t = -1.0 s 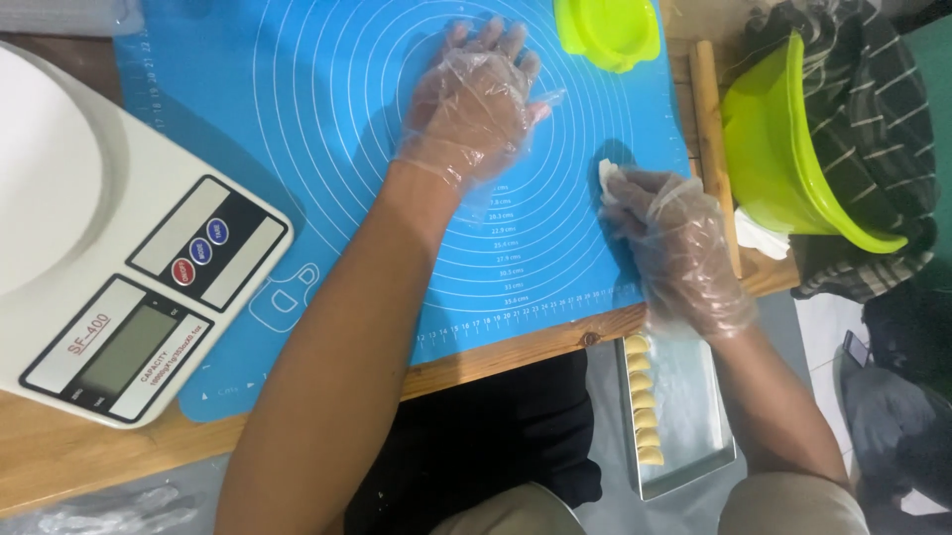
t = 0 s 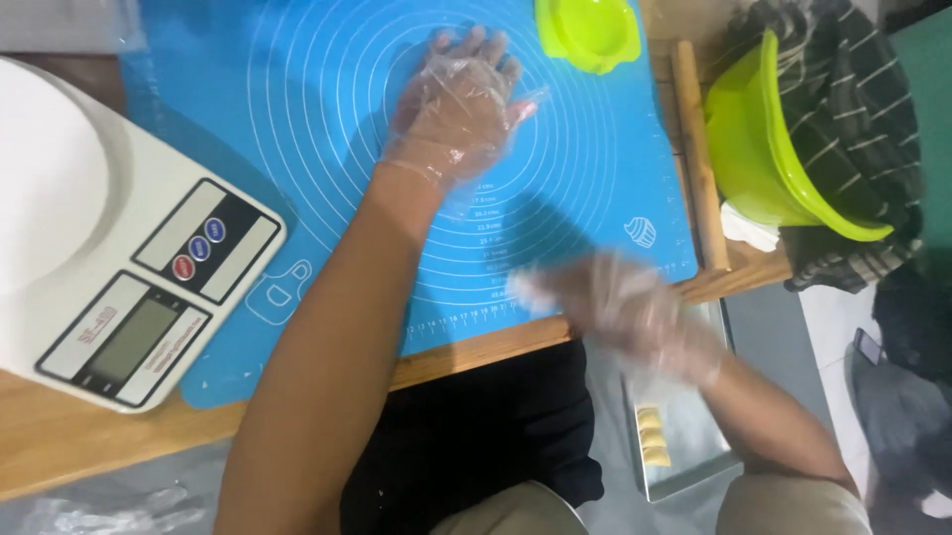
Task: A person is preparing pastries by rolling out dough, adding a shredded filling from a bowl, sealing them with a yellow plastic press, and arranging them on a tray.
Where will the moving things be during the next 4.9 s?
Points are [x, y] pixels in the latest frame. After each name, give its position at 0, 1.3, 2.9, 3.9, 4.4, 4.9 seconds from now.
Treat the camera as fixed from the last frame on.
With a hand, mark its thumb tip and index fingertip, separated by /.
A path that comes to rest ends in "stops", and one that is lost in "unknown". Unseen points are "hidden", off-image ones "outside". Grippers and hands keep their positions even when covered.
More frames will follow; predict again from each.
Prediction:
crumpled white tissue: [527, 288] [490, 37] [314, 319] [408, 187] [364, 40] [280, 267]
left hand: [535, 102]/[517, 55] [420, 398]/[381, 340] [232, 406]/[209, 401] outside outside outside
right hand: [625, 321]/[599, 324] [495, 74]/[529, 75] [345, 369]/[419, 387] [476, 169]/[499, 170] [425, 53]/[469, 102] [350, 300]/[339, 311]

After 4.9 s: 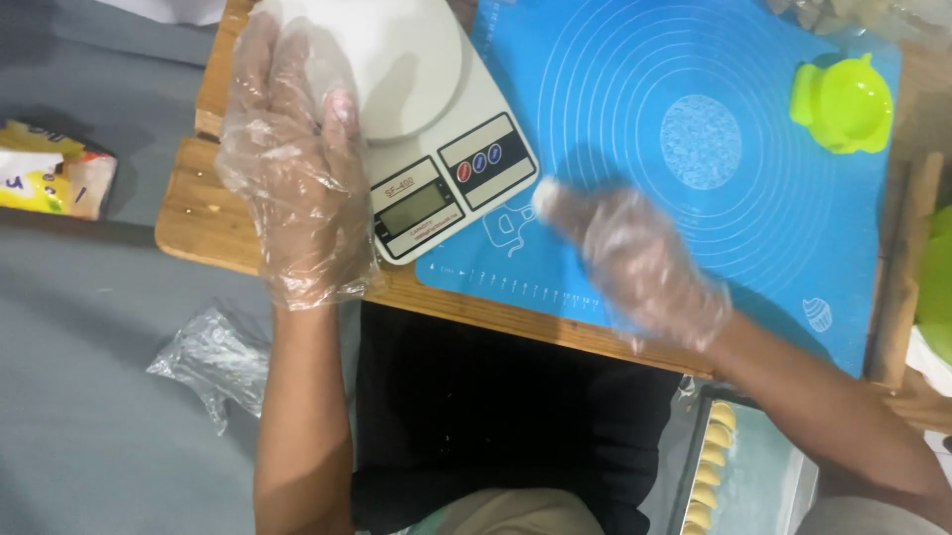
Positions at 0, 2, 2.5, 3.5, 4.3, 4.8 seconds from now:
crumpled white tissue: [547, 198] [640, 202] [795, 111] [724, 34] [724, 102] [616, 295]
left hand: [334, 90]/[267, 21] [363, 138]/[317, 45] [346, 100]/[296, 32] [359, 91]/[279, 22] [359, 89]/[290, 23] [346, 102]/[303, 39]
right hand: [581, 248]/[582, 250] [667, 250]/[655, 191] [867, 127]/[794, 130] [725, 32]/[742, 55] [741, 103]/[727, 82] [706, 288]/[674, 296]

